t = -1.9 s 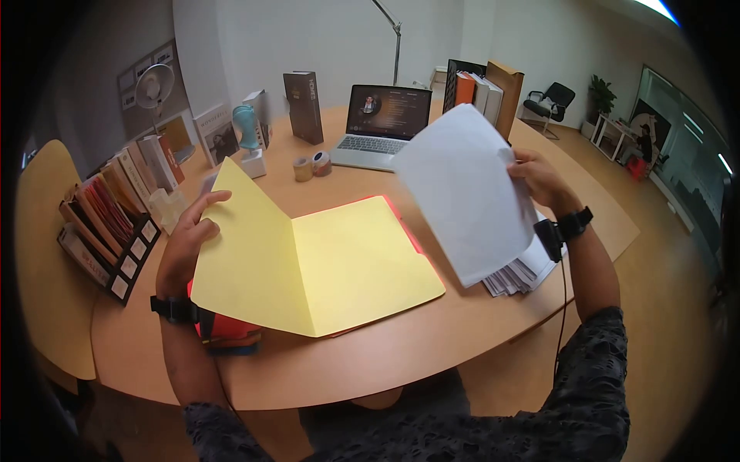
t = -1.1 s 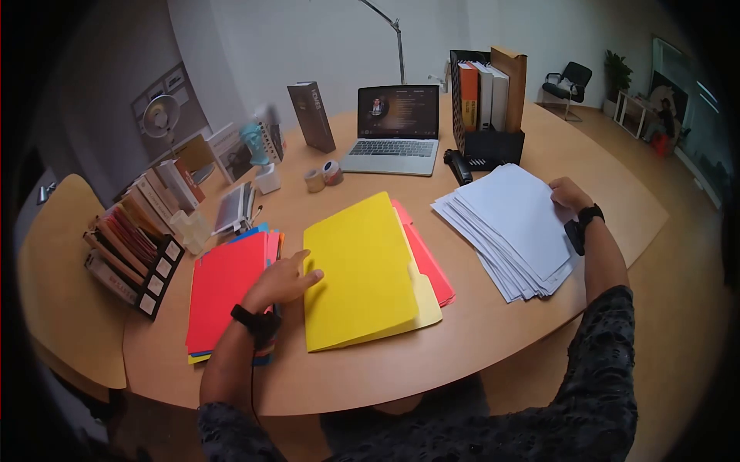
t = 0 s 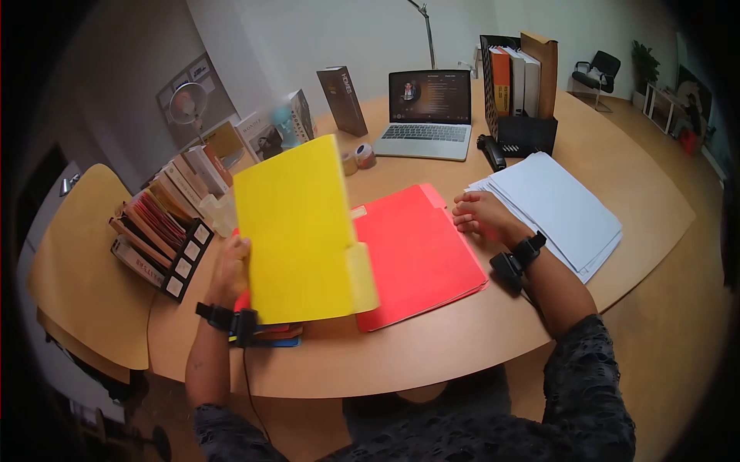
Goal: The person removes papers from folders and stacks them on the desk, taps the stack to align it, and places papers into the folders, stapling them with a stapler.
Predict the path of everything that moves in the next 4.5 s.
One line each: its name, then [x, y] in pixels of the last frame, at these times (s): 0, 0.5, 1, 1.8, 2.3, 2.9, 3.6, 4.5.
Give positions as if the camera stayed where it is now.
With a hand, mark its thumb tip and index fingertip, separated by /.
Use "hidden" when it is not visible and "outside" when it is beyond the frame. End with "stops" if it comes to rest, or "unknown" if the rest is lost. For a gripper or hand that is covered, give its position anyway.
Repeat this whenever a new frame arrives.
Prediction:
yellow folder: [301, 234] [274, 274] [264, 271] stops
red folder with label: [416, 254] [416, 254] [416, 254] [344, 262] [331, 257] [331, 254] [353, 258] [416, 255]
thin set of white sheets: hidden hidden hidden [368, 266] [368, 266] [372, 257] [522, 158] hidden
left hand: [247, 237]/[255, 233] [236, 273]/[234, 278] [352, 275]/[347, 276] [272, 202]/[289, 187] [257, 213]/[274, 199] [259, 213]/[277, 205] [258, 207]/[268, 180] [374, 254]/[351, 229]
right hand: [457, 207]/[453, 203] [455, 205]/[453, 198] [451, 202]/[450, 201] [332, 265]/[306, 253] [454, 202]/[454, 205] [438, 252]/[458, 221] [571, 148]/[569, 153] [521, 166]/[518, 168]

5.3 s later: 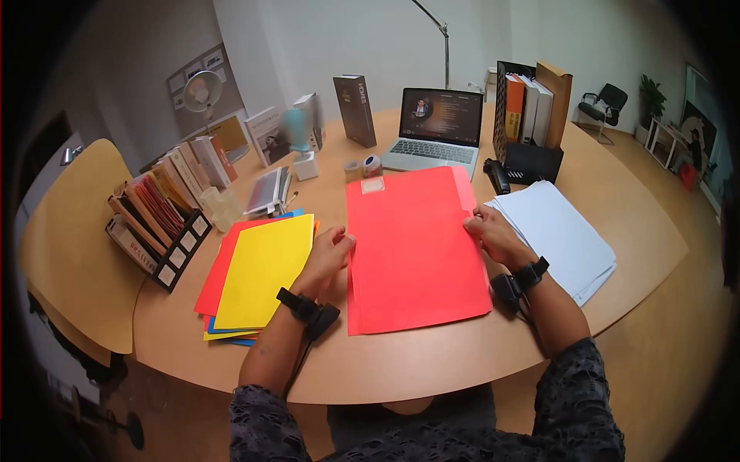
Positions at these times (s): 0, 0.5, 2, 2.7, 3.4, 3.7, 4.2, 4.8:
red folder with label: [416, 251] [419, 261] [434, 263] [375, 251] [268, 282] [285, 281] [363, 271] [381, 232]
stack of colored folders: [257, 277] [257, 277] [257, 277] [257, 277] [269, 285] [294, 279] [368, 273] [381, 227]
left hand: [351, 235]/[352, 232] [360, 246]/[366, 244] [370, 240]/[374, 238] [324, 234]/[331, 217] [221, 267]/[212, 271] [241, 266]/[240, 279] [303, 258]/[310, 267] [332, 224]/[338, 211]
right hand: [464, 226]/[458, 218] [467, 233]/[462, 225] [472, 229]/[467, 226] [431, 219]/[424, 216] [310, 258]/[319, 260] [333, 257]/[346, 248] [410, 243]/[417, 241] [429, 211]/[426, 210]

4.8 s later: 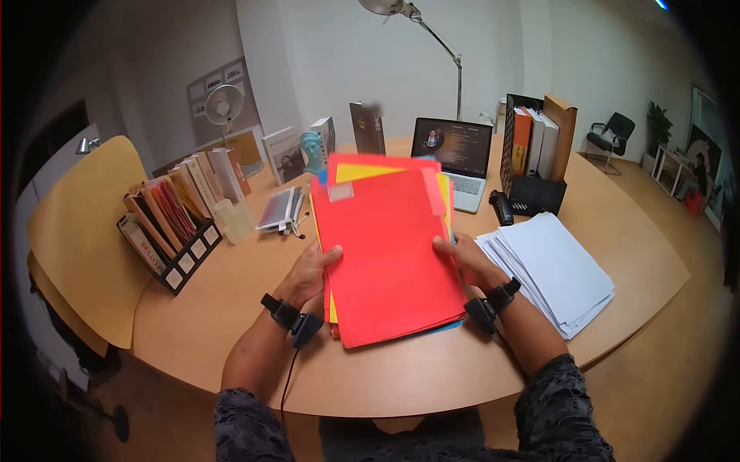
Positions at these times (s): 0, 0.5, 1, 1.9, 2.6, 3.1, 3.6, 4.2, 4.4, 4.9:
red folder with label: [387, 256] [380, 229] [374, 230] [374, 231] [375, 236] [373, 232] [373, 232] [374, 245] [379, 243] [380, 251]
stack of colored folders: [387, 252] [374, 221] [362, 223] [357, 222] [358, 221] [355, 224] [355, 223] [366, 222] [372, 216] [380, 192]
left hand: [342, 246]/[348, 234] [319, 208]/[311, 175] [325, 204]/[270, 159] [307, 201]/[292, 168] [306, 203]/[294, 187] [305, 204]/[290, 176] [306, 206]/[289, 177] [297, 214]/[287, 202] [294, 215]/[289, 204] [295, 221]/[284, 212]
right hand: [434, 239]/[431, 238] [437, 215]/[438, 193] [423, 216]/[439, 175] [432, 209]/[438, 176] [459, 195]/[441, 185] [457, 199]/[441, 182] [462, 199]/[441, 185] [479, 193]/[442, 179] [482, 190]/[440, 179] [440, 211]/[436, 199]

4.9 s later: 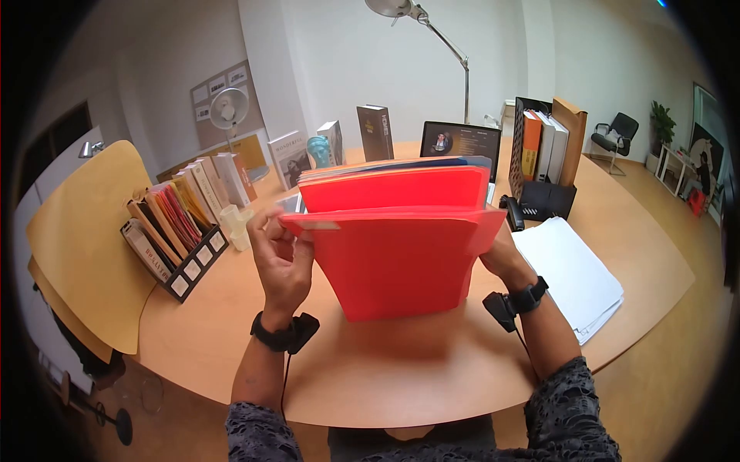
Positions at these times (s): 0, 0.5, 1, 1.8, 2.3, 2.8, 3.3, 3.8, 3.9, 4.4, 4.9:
red folder with label: [399, 263] [300, 231] [310, 238] hidden hidden hidden hidden hidden hidden hidden hidden
stack of colored folders: [399, 202] [427, 236] [446, 215] [408, 261] [411, 227] [408, 232] [406, 226] [414, 289] [415, 296] [414, 305] [412, 308]
left hand: [309, 232]/[298, 224] [224, 209]/[229, 197] [250, 215]/[253, 205] [325, 223]/[337, 213] [336, 215]/[326, 182] [351, 209]/[330, 181] [352, 228]/[357, 224] [363, 282]/[359, 306] [364, 286]/[358, 311] [362, 290]/[349, 316] [356, 282]/[349, 296]
right hand: [458, 221]/[452, 208] [458, 218]/[456, 211] [501, 196]/[491, 190] [452, 228]/[450, 223] [458, 223]/[466, 191] [447, 228]/[464, 191] [444, 244]/[448, 219] [444, 281]/[443, 283] [446, 289]/[445, 291] [451, 294]/[477, 304] [468, 273]/[473, 285]

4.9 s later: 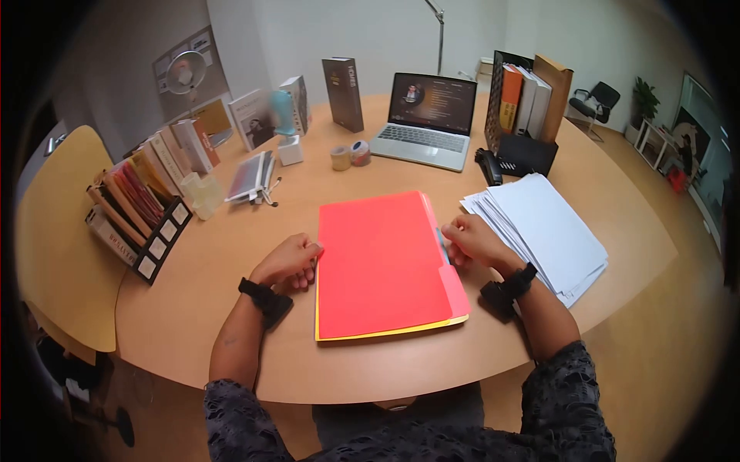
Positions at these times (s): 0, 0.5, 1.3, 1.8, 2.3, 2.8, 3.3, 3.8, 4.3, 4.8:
thick stack of white paper: [541, 237] [541, 237] [528, 240] [521, 249] [520, 256] [527, 221] [557, 192] [564, 202] [570, 200] [564, 194]
left hand: [322, 244]/[315, 259] [326, 252]/[321, 266] [307, 234]/[300, 248] [461, 224]/[450, 235] [488, 219]/[463, 223] [476, 210]/[469, 213] [525, 156]/[514, 133] [548, 134]/[498, 89] [541, 130]/[517, 93] [537, 140]/[508, 95]
right hand: [444, 229]/[450, 243] [444, 231]/[445, 239] [560, 210]/[570, 204] [545, 233]/[553, 230] [540, 229]/[548, 233] [566, 205]/[558, 183] [602, 196]/[599, 162] [614, 175]/[615, 139] [617, 157]/[629, 133] [609, 161]/[626, 135]

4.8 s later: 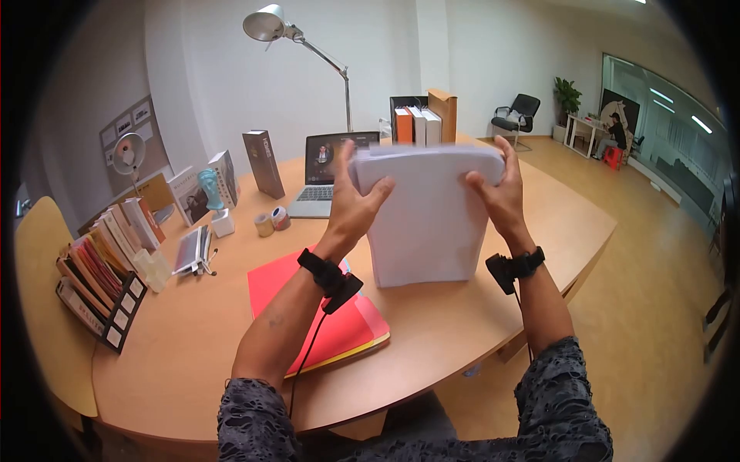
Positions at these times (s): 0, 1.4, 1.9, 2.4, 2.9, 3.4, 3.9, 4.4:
left hand: [389, 177]/[364, 146] [386, 183]/[380, 161] [389, 167]/[392, 156] [397, 199]/[400, 186] [392, 195]/[397, 187] [385, 189]/[388, 181] [372, 197]/[379, 190] [378, 187]/[384, 171]
right hand: [468, 171]/[490, 141] [471, 186]/[471, 176] [470, 192]/[464, 186] [471, 177]/[464, 175] [473, 180]/[468, 172] [461, 201]/[460, 200] [471, 212]/[455, 204] [457, 224]/[447, 210]

